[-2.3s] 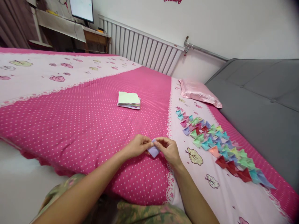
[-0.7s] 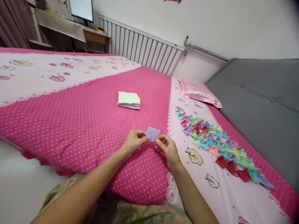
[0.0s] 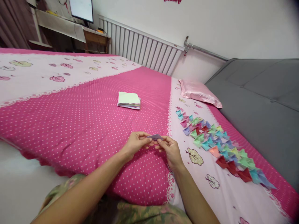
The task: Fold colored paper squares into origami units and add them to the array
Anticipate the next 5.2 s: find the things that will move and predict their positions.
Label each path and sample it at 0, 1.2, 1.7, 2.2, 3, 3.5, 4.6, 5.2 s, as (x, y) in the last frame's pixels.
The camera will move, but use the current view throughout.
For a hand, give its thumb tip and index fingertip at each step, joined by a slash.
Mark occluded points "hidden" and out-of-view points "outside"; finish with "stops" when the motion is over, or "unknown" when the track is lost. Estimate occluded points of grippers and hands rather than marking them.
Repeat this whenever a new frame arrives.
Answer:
lavender origami paper: (155, 137) (157, 136) (154, 139) (152, 146) (155, 139) (153, 137) (153, 138) (155, 140)
left hand: (155, 139)/(153, 139) (157, 137)/(156, 132) (157, 140)/(155, 141) (156, 140)/(154, 144) (154, 136)/(152, 137) (152, 139)/(150, 143) (157, 144)/(153, 147) (158, 145)/(152, 148)
right hand: (158, 140)/(157, 138) (159, 140)/(160, 139) (155, 143)/(156, 137) (155, 143)/(154, 141) (153, 143)/(154, 142) (157, 140)/(157, 140) (158, 140)/(157, 137) (155, 144)/(157, 141)

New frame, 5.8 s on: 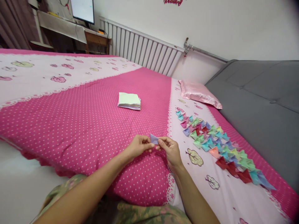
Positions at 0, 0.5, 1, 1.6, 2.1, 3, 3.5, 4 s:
lavender origami paper: (154, 139) (154, 140) (157, 152) (157, 152) (155, 143) (156, 146) (155, 147) (153, 147)
left hand: (157, 145)/(152, 148) (156, 148)/(152, 150) (152, 154)/(150, 156) (151, 152)/(150, 154) (152, 140)/(152, 145) (154, 142)/(152, 147) (155, 142)/(152, 142) (154, 141)/(152, 143)
right hand: (159, 140)/(157, 139) (156, 143)/(155, 140) (153, 146)/(158, 150) (157, 140)/(160, 151) (161, 138)/(157, 142) (155, 143)/(155, 144) stops

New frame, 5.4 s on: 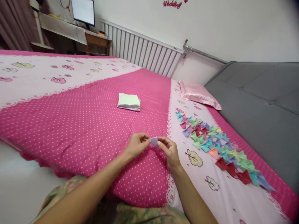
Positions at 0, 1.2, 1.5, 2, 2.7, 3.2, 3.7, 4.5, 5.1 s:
left hand: (152, 140)/(151, 141) (157, 143)/(157, 135) (158, 144)/(159, 137) (158, 144)/(159, 137) (152, 148)/(158, 137) (155, 144)/(157, 136) (156, 146)/(156, 131) (161, 147)/(158, 154) (163, 148)/(161, 156)
right hand: (158, 142)/(156, 139) (159, 140)/(159, 137) (159, 140)/(158, 138) (159, 142)/(157, 138) (156, 147)/(155, 140) (159, 143)/(155, 139) (157, 143)/(160, 136) (157, 143)/(156, 145) (162, 139)/(161, 148)

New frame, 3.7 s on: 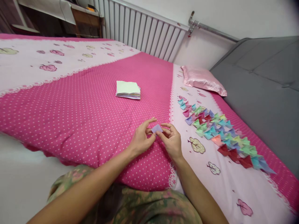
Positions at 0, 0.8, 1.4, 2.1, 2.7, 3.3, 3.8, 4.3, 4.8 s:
lavender origami paper: (157, 129) (160, 131) (161, 133) (157, 129) (154, 135) (155, 132) (155, 131) (154, 130) (154, 133)
left hand: (157, 135)/(157, 120) (162, 136)/(160, 143) (165, 137)/(162, 145) (160, 134)/(157, 138) (156, 130)/(156, 134) (155, 132)/(157, 130) (156, 135)/(161, 130) (155, 132)/(157, 129) (155, 133)/(157, 132)
right hand: (158, 132)/(161, 125) (158, 132)/(157, 134) (163, 128)/(162, 137) (160, 131)/(159, 129) (156, 134)/(155, 134) (157, 133)/(156, 131) (154, 135)/(155, 127) (157, 132)/(157, 127) (158, 133)/(156, 129)

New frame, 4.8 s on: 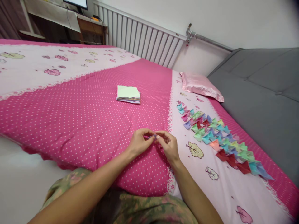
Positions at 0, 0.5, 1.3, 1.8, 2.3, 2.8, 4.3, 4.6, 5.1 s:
lavender origami paper: (154, 137) (154, 138) (155, 141) (154, 143) (152, 143) (151, 141) (150, 141) (150, 141) (151, 134)
left hand: (154, 137)/(156, 136) (154, 139)/(157, 138) (152, 140)/(155, 139) (149, 138)/(152, 139) (148, 138)/(150, 139) (149, 136)/(149, 137) (152, 134)/(150, 133) (152, 134)/(150, 135) (152, 137)/(152, 133)
right hand: (158, 136)/(156, 133) (158, 136)/(155, 135) (157, 138)/(155, 137) (159, 138)/(158, 137) (158, 143)/(152, 142) (157, 142)/(153, 142) (152, 141)/(151, 137) (152, 142)/(149, 140) (155, 137)/(152, 136)

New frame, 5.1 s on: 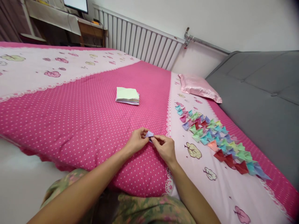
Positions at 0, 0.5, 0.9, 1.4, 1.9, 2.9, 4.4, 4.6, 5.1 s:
lavender origami paper: (150, 135) (149, 139) (150, 141) (151, 142) (150, 144) (150, 146) (149, 137) (147, 136) (148, 134)
left hand: (150, 138)/(151, 134) (151, 138)/(151, 136) (151, 142)/(151, 138) (152, 143)/(152, 139) (151, 143)/(150, 138) (149, 143)/(151, 138) (146, 135)/(147, 129) (143, 136)/(144, 125) (147, 136)/(151, 130)
right hand: (154, 137)/(151, 137) (153, 139)/(155, 140) (154, 137)/(152, 138) (151, 141)/(153, 138) (151, 141)/(150, 136) (153, 142)/(148, 138) (153, 138)/(155, 132) (148, 143)/(153, 129) (153, 138)/(153, 133)

